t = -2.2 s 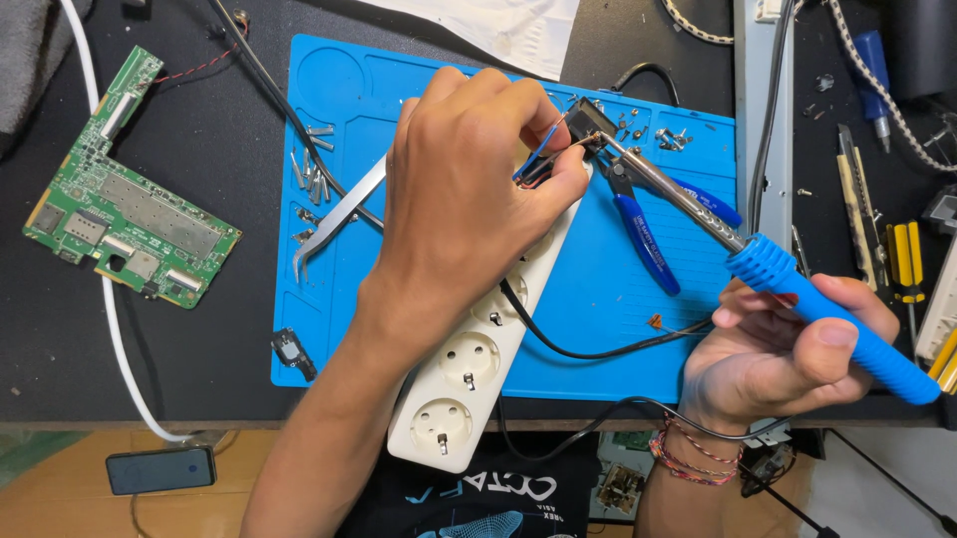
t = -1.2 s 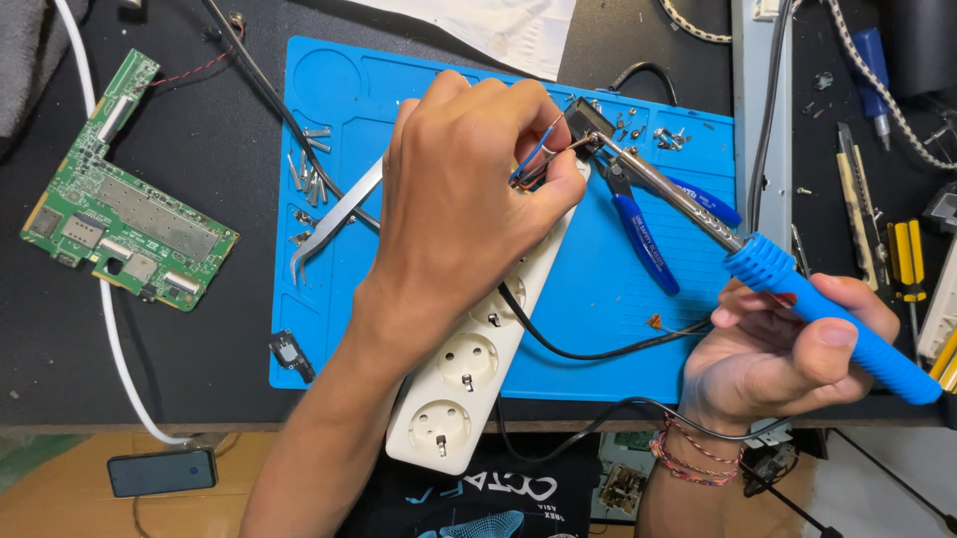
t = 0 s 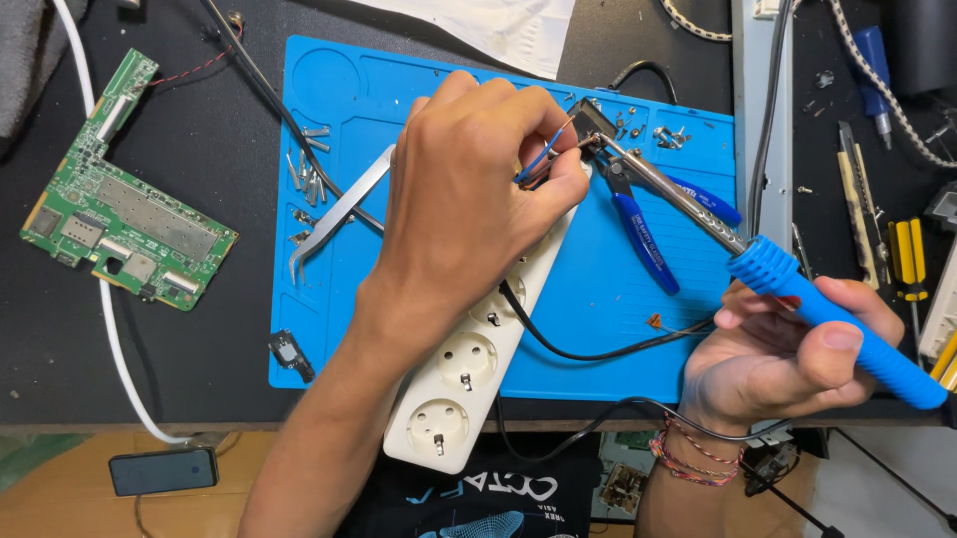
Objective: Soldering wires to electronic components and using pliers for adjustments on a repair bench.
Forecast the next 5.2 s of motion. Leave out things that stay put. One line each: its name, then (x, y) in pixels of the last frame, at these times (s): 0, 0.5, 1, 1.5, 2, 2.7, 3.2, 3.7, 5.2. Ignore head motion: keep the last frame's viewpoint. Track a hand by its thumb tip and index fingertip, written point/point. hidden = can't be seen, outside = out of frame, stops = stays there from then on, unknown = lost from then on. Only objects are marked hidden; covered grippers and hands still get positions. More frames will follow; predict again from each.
left hand: (565, 156)/(553, 159) (563, 159)/(554, 162) (563, 162)/(558, 160) (565, 163)/(561, 161) (569, 166)/(562, 160) (566, 158)/(561, 166) (569, 162)/(582, 142) (567, 169)/(589, 114) (563, 179)/(592, 107)

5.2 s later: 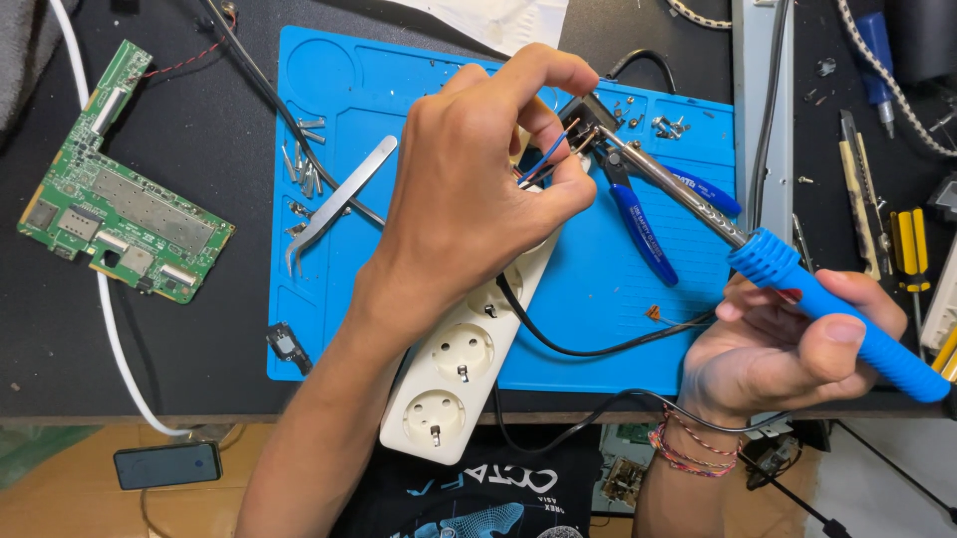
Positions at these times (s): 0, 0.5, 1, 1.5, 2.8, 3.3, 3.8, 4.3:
black cable with stripped wires: (516, 305) (519, 312) stops
left hand: (559, 167)/(587, 93) (564, 167)/(597, 96) (570, 175)/(611, 102) stops

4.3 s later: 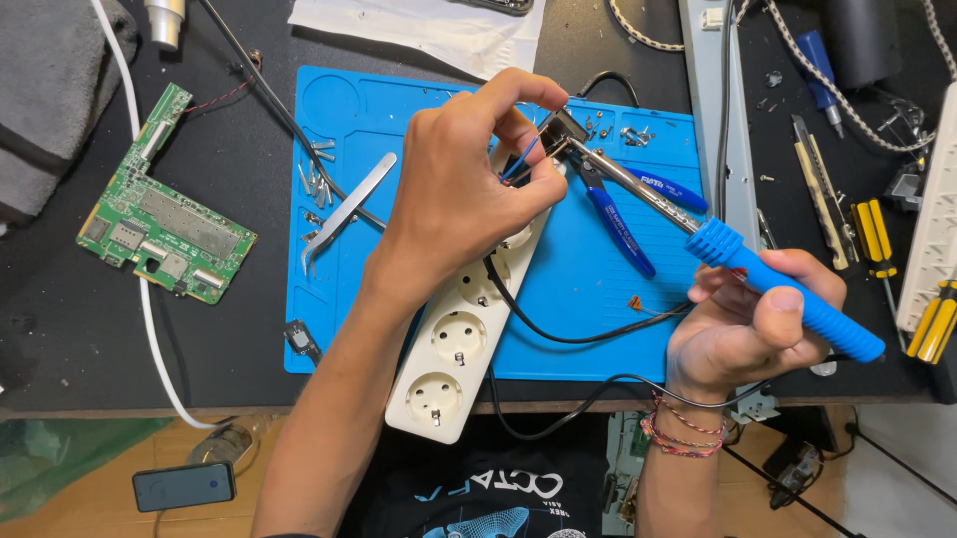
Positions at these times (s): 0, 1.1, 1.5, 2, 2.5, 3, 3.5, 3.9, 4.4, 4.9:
right hand: (790, 286)/(767, 260) (794, 291)/(774, 264) (797, 294)/(775, 264) (790, 286)/(767, 259) (790, 286)/(771, 258) (795, 291)/(773, 260) (798, 290)/(779, 262) (787, 288)/(769, 261) (786, 286)/(765, 260) (806, 297)/(785, 263)

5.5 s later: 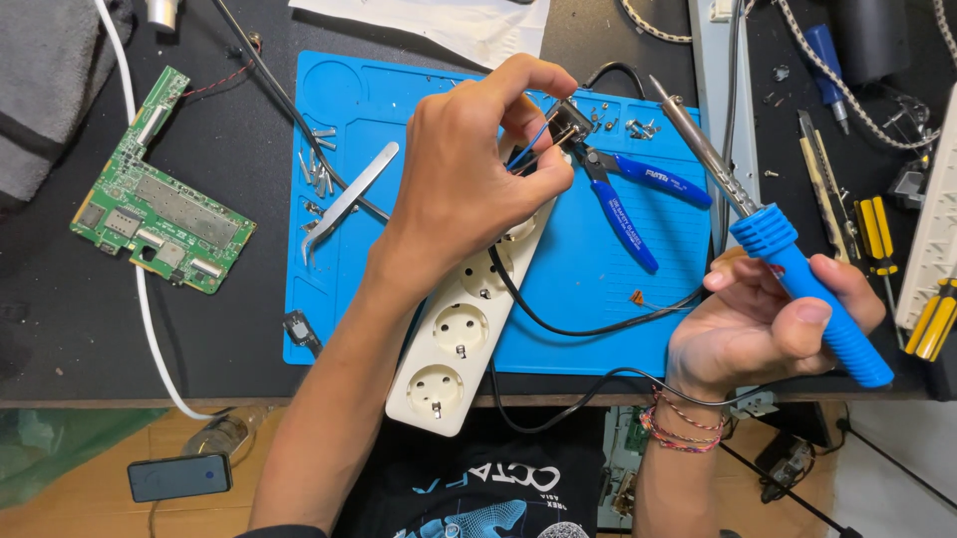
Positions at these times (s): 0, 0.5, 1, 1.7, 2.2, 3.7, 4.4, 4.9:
blue soldering iron: (770, 238) (769, 236) (769, 226) (775, 213) (773, 214) (769, 211) (858, 345) (848, 411)
black cable with stripped wires: (505, 282) (506, 282) (505, 283) (506, 286) (506, 286) (505, 287) (609, 402) (609, 402)
left hand: (542, 154)/(569, 98) (543, 154)/(570, 98) (547, 153)/(567, 93) (548, 149)/(567, 95) (551, 148)/(568, 97) (571, 152)/(577, 98) (787, 421)/(847, 396) (750, 474)/(766, 368)
right hand: (821, 299)/(817, 268) (815, 299)/(819, 270) (793, 293)/(809, 266) (753, 284)/(777, 267) (751, 284)/(775, 267) (741, 281)/(758, 264) (769, 409)/(800, 373) (788, 481)/(787, 442)

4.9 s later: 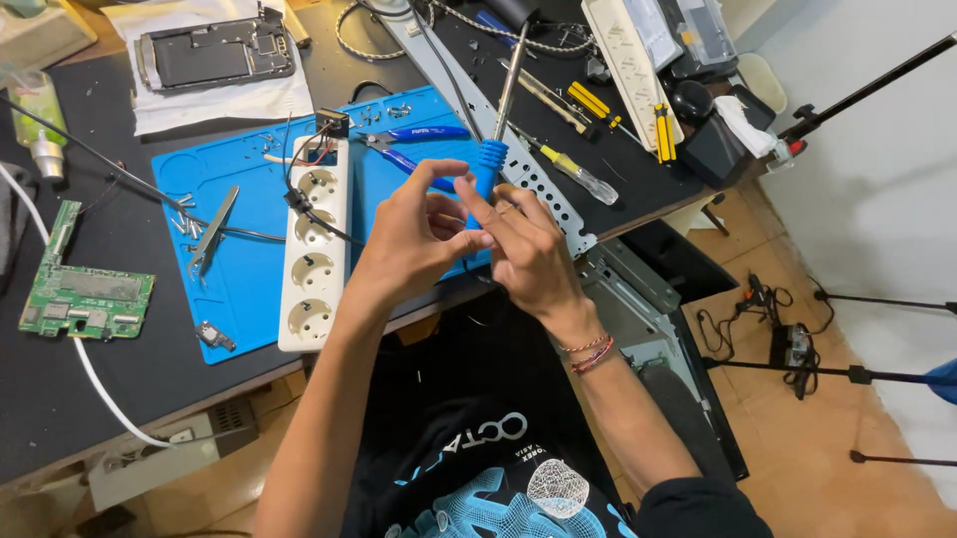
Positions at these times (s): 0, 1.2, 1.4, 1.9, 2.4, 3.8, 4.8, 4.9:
blue soldering iron: (492, 157) (536, 199) (538, 198) (539, 189) (549, 193) stops
yellow screwdriver with clear handle: (570, 167) (570, 167) (570, 167) (570, 167) (570, 167) (607, 127) (626, 82) (621, 89)
left hand: (489, 234)/(464, 169) (546, 261)/(518, 193) (543, 256)/(515, 190) (536, 250)/(512, 186) (552, 248)/(538, 192) (589, 240)/(570, 196) (591, 222)/(580, 188) (589, 223)/(580, 189)
right hand: (492, 216)/(456, 184) (531, 227)/(526, 220) (539, 224)/(541, 215) (581, 195)/(590, 196) (595, 180)/(596, 176) (638, 157)/(641, 137) (657, 110)/(660, 101) (653, 104)/(654, 99)

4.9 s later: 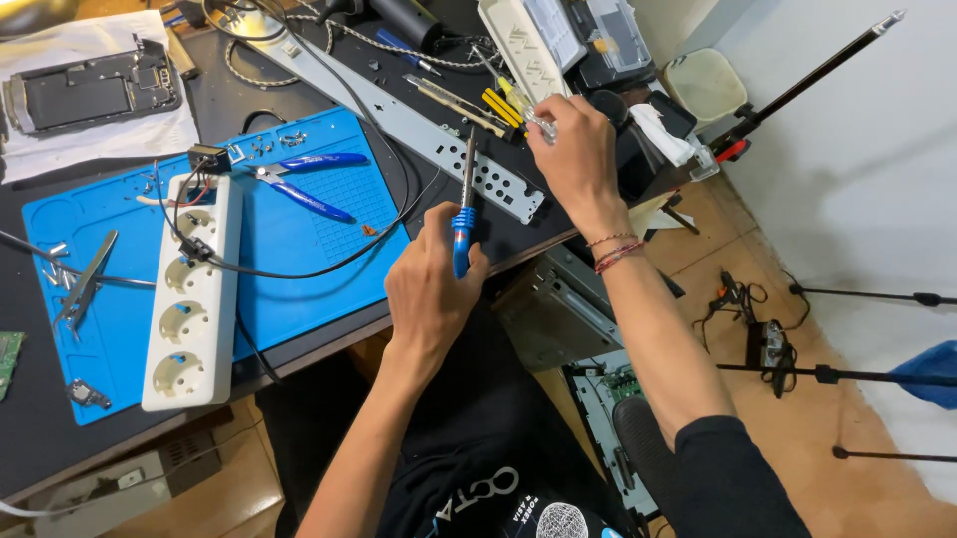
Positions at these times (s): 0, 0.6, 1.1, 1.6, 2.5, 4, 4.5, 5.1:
yellow bag with red handles: hidden hidden (623, 220) (623, 220) (623, 220) (612, 195) (613, 200) (606, 203)
left hand: (471, 254)/(453, 220) (514, 259)/(516, 246) (664, 282)/(672, 275) (751, 285)/(764, 281) (773, 168)/(794, 157) (745, 134)/(758, 135) (750, 129)/(756, 135) (762, 115)/(759, 133)
right hand: (537, 123)/(537, 118) (629, 184)/(620, 178) (853, 252)/(839, 256) (828, 271)/(824, 258) (710, 232)/(709, 218) (641, 205)/(634, 210) (619, 226)/(614, 231) (615, 234)/(617, 199)

